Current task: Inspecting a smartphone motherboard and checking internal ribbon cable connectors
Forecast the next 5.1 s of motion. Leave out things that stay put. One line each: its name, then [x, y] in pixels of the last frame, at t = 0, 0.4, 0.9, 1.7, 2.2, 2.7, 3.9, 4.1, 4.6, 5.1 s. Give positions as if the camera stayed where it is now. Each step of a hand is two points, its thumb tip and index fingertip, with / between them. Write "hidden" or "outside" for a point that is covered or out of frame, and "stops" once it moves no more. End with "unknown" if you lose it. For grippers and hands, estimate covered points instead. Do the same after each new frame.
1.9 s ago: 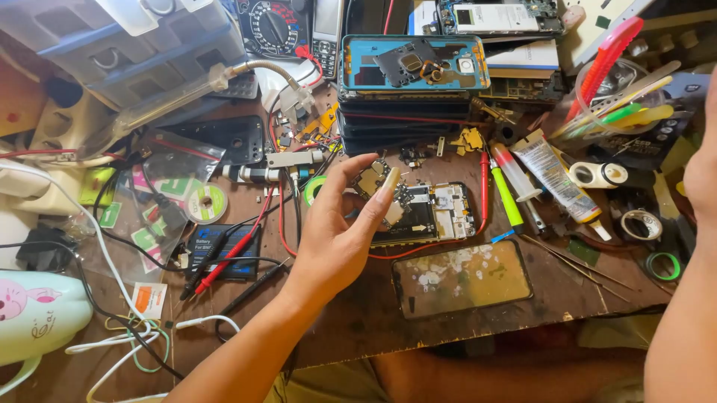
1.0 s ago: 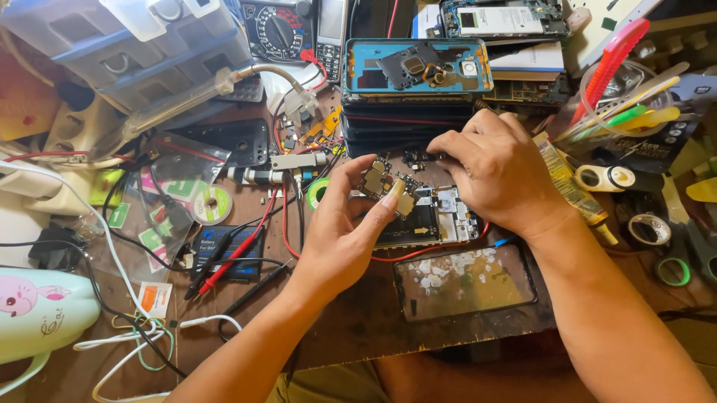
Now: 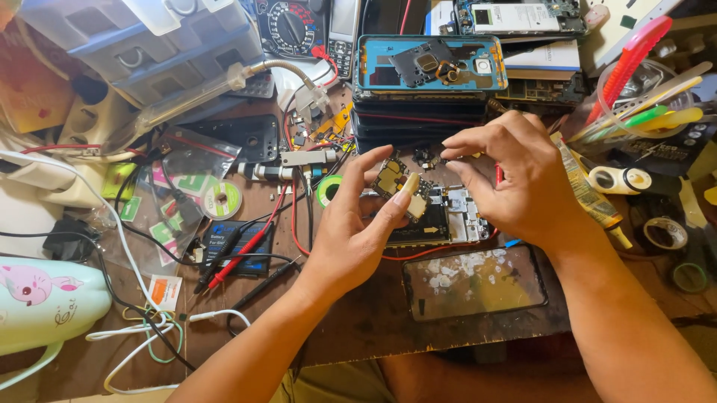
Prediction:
smartphone motherboard: [401, 188] [410, 194] [412, 199] [411, 187] [414, 189] [412, 188] stops
small black camera module with flex connector: [444, 158] [427, 180] [417, 194] [440, 180] [441, 182] [440, 181] [446, 176] [445, 176] [443, 180] [442, 182]
left hand: [405, 193]/[396, 155] [406, 189]/[412, 196] [407, 189]/[408, 202] [391, 184]/[392, 166] [399, 207]/[389, 166] [400, 206]/[388, 169] [399, 204]/[387, 168] [396, 201]/[384, 166] [395, 201]/[382, 166] [401, 212]/[384, 170]
right hand: [452, 160]/[450, 144] [435, 184]/[441, 159] [423, 197]/[436, 161] [442, 186]/[457, 148] [442, 186]/[453, 150] [442, 189]/[453, 147] [450, 179]/[461, 139] [448, 180]/[458, 140] [446, 185]/[453, 145] [443, 187]/[446, 160]

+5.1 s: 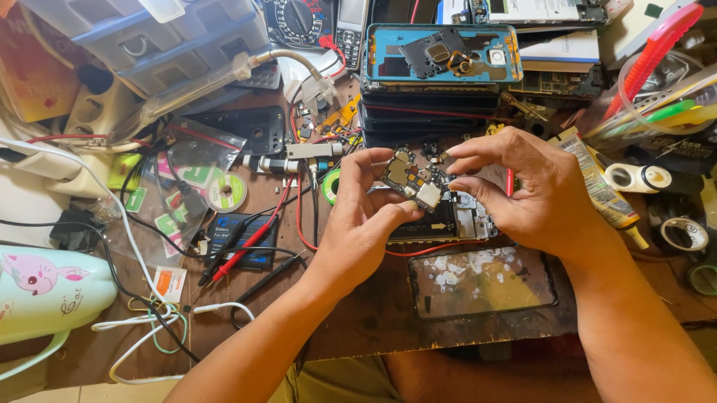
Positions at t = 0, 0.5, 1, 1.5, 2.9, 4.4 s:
smartphone motherboard: [414, 179] [418, 180] [416, 179] [428, 204] [406, 182] [426, 179]
small black camera module with flex connector: [450, 177] [451, 175] [458, 165] [459, 164] [452, 181] [444, 177]
left hand: [407, 207]/[390, 163] [413, 206]/[395, 164] [425, 224]/[399, 155] [442, 232]/[420, 179] [401, 175]/[421, 179] [419, 201]/[434, 180]
right hand: [451, 181]/[455, 154] [453, 179]/[458, 155] [458, 168]/[472, 141] [462, 164]/[478, 137] [449, 186]/[465, 151] [455, 170]/[451, 170]

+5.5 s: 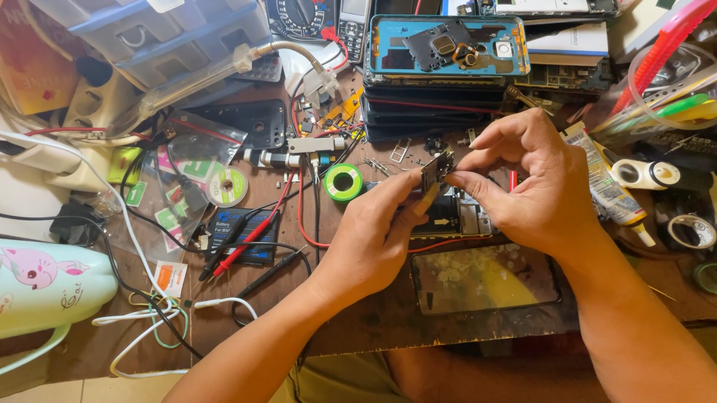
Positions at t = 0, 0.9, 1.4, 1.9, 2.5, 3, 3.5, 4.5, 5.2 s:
smartphone motherboard: [436, 174] [434, 173] [431, 174] [435, 180] [436, 184] [434, 191] [427, 193] [422, 193] [420, 194]
small black camera module with flex connector: [447, 172] [444, 171] [441, 170] [450, 172] [442, 178] [437, 183] [432, 188] [426, 188] hidden
left hand: [423, 202]/[429, 195] [425, 202]/[433, 191] [424, 202]/[422, 204] [430, 196]/[439, 198] [425, 197]/[427, 205] [422, 199]/[426, 202] [409, 177]/[437, 182] [406, 174]/[422, 193] [406, 175]/[416, 196]
right hand: [447, 179]/[481, 143] [447, 176]/[477, 140] [445, 176]/[474, 142] [455, 166]/[485, 128] [449, 181]/[449, 172] [460, 176]/[447, 188] [442, 186]/[444, 187] [437, 183]/[430, 184] [439, 188]/[428, 196]

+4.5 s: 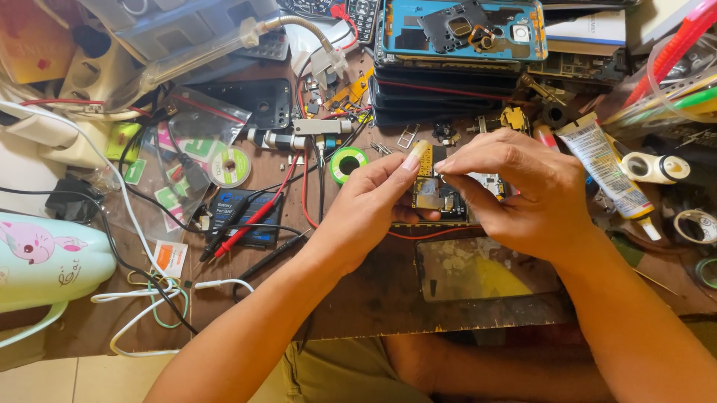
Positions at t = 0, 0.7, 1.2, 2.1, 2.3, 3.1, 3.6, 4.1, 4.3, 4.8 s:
smartphone motherboard: [432, 179] [430, 180] [425, 183] [434, 174] [438, 173] [436, 175] [437, 173] [448, 165] [452, 159] [419, 150]
small black camera module with flex connector: [438, 174] hidden hidden [451, 181] [451, 181] [446, 179] [447, 179] hidden hidden hidden
left hand: [417, 159]/[432, 180] [417, 160]/[425, 183] [416, 161]/[421, 182] [414, 159]/[423, 183] [418, 162]/[426, 187] [424, 172]/[408, 197] [423, 170]/[407, 197] [422, 172]/[436, 170] [417, 157]/[439, 151] [404, 155]/[400, 126]
right hand: [449, 169]/[443, 169] [452, 173]/[441, 181] [455, 187]/[437, 190] [486, 163]/[494, 138] [464, 165]/[484, 121] [453, 176]/[466, 120] [458, 172]/[470, 120] [472, 156]/[481, 148] [488, 147]/[498, 151] [481, 139]/[482, 130]

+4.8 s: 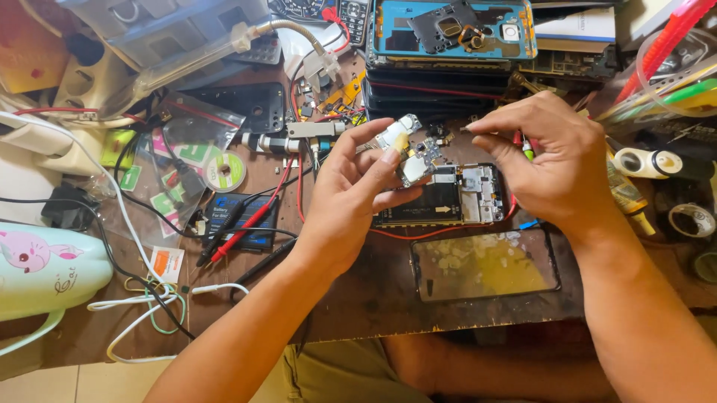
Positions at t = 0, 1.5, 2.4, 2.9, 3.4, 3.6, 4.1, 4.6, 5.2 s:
smartphone motherboard: [410, 149] [405, 163] [400, 158] [399, 159] [399, 160] [399, 160] [398, 160] [399, 160] [416, 165]
small black camera module with flex connector: [438, 131] [438, 131] [438, 131] [438, 131] [438, 131] [438, 131] [438, 131] [432, 142] [465, 137]
left hand: [395, 155]/[392, 126] [400, 157]/[396, 133] [395, 153]/[390, 129] [395, 152]/[390, 129] [395, 153]/[389, 129] [394, 153]/[389, 130] [395, 153]/[390, 130] [395, 154]/[389, 130] [418, 167]/[408, 136]
right hand: [472, 137]/[472, 128] [459, 142]/[447, 138] [462, 125]/[452, 123] [455, 129]/[450, 127] [471, 128]/[454, 125] [458, 131]/[443, 127] [461, 130]/[446, 128] [451, 135]/[439, 129] [472, 149]/[500, 94]

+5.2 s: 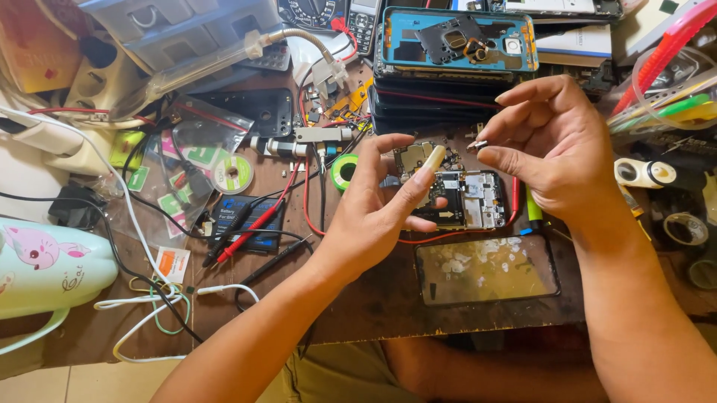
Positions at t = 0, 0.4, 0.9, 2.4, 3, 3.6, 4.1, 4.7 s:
smartphone motherboard: [425, 171] [427, 171] [436, 171] [439, 181] [439, 144] [429, 145] [439, 155] [439, 157]
small black camera module with flex connector: [477, 144] [468, 165] [467, 161] [465, 176] [463, 164] [474, 155] [456, 162] [450, 165]
left hand: [428, 173]/[417, 143] [417, 170]/[414, 141] [454, 215]/[424, 137] [413, 165]/[441, 191] [435, 186]/[436, 154] [421, 178]/[421, 132] [430, 187]/[430, 138] [432, 189]/[429, 143]
right hand: [479, 156]/[506, 105] [471, 173]/[489, 129] [466, 170]/[480, 137] [470, 184]/[477, 171] [464, 171]/[468, 153] [472, 160]/[483, 147] [457, 164]/[463, 155] [449, 166]/[458, 157]

